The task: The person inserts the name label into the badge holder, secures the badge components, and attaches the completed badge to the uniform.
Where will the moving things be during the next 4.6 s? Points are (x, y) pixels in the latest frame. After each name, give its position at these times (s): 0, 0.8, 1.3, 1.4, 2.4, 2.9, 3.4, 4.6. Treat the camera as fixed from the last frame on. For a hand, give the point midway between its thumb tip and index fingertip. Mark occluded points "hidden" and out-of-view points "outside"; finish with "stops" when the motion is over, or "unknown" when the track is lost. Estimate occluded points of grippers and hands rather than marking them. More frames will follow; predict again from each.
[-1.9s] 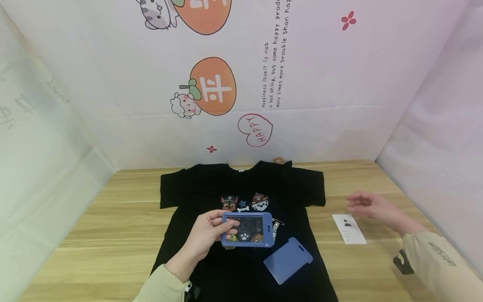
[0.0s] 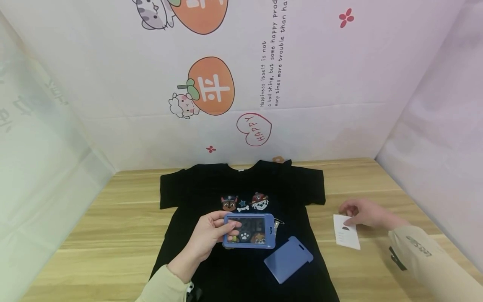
blue badge holder frame with clear window: (249, 231) (250, 230) (250, 229) (250, 229) (249, 228) (249, 227) (251, 224) (262, 225)
white ID name card: (346, 232) (339, 229) (332, 226) (329, 224) (300, 221) (296, 222) (296, 213) (271, 215)
left hand: (240, 220) (241, 219) (240, 219) (240, 219) (240, 219) (239, 218) (242, 215) (250, 213)
right hand: (346, 219) (345, 215) (340, 210) (337, 210) (318, 213) (313, 213) (310, 197) (289, 205)

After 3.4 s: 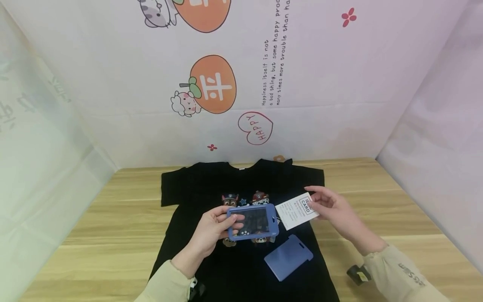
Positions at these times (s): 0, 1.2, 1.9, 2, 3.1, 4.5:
blue badge holder frame with clear window: (252, 222) (263, 223) (265, 221) (265, 221) (263, 222) (253, 224)
white ID name card: (297, 211) (273, 214) (265, 218) (264, 218) (261, 222) (250, 224)
left hand: (242, 213) (251, 211) (253, 212) (253, 212) (251, 212) (242, 214)
right hand: (311, 196) (290, 204) (281, 209) (281, 210) (281, 209) (299, 221)

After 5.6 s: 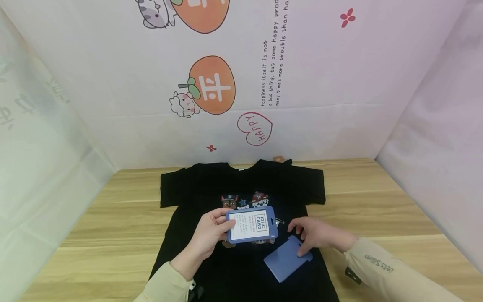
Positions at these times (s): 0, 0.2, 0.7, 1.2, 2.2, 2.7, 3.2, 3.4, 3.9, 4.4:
solid blue badge back cover: (288, 259) (288, 259) (288, 260) (289, 259) (292, 246) (302, 227) (304, 214) (300, 214) (294, 216) (292, 218)
right hand: (298, 243) (298, 245) (299, 249) (300, 247) (303, 228) (318, 214) (323, 204) (320, 203) (314, 205) (312, 207)

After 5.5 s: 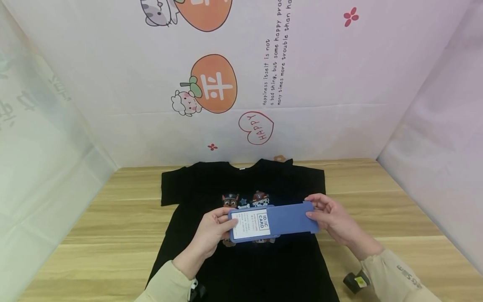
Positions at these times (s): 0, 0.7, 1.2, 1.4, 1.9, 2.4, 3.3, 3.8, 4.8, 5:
white ID name card: (251, 224) (251, 225) (250, 225) (248, 225) (246, 227) (245, 227) stops
solid blue badge back cover: (292, 219) (290, 221) (286, 222) (285, 223) (279, 224) (276, 225) (271, 224) stops
right hand: (310, 208) (307, 209) (303, 210) (302, 211) (296, 212) (293, 214) (288, 212) (288, 213) stops

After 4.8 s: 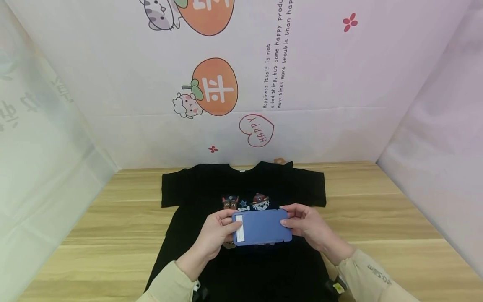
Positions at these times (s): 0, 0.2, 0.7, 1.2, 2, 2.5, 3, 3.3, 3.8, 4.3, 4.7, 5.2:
solid blue badge back cover: (267, 226) (267, 226) (267, 227) (266, 228) (267, 228) (268, 228) (267, 228) (267, 230) (266, 230) (263, 230) (262, 230) (256, 227)

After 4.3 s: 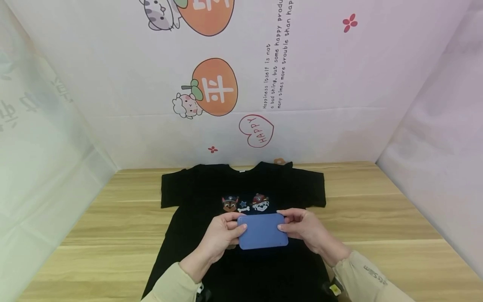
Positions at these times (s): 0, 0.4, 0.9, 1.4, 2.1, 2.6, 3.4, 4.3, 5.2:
blue badge holder frame with clear window: (263, 231) (261, 231) (255, 227) (249, 226) (245, 225) (244, 226) (245, 226) (244, 224) (245, 221)
solid blue badge back cover: (263, 231) (262, 231) (256, 227) (250, 226) (245, 225) (245, 226) (245, 226) (245, 224) (246, 221)
metal badge clip with clear strap: hidden hidden hidden (276, 227) (276, 227) (274, 226) (275, 225) (274, 222) (276, 216)
left hand: (252, 222) (251, 221) (244, 218) (238, 217) (234, 217) stops
right hand: (282, 218) (280, 219) (281, 213) (285, 208) (277, 218) (277, 223) (276, 225) (275, 219) (282, 206)

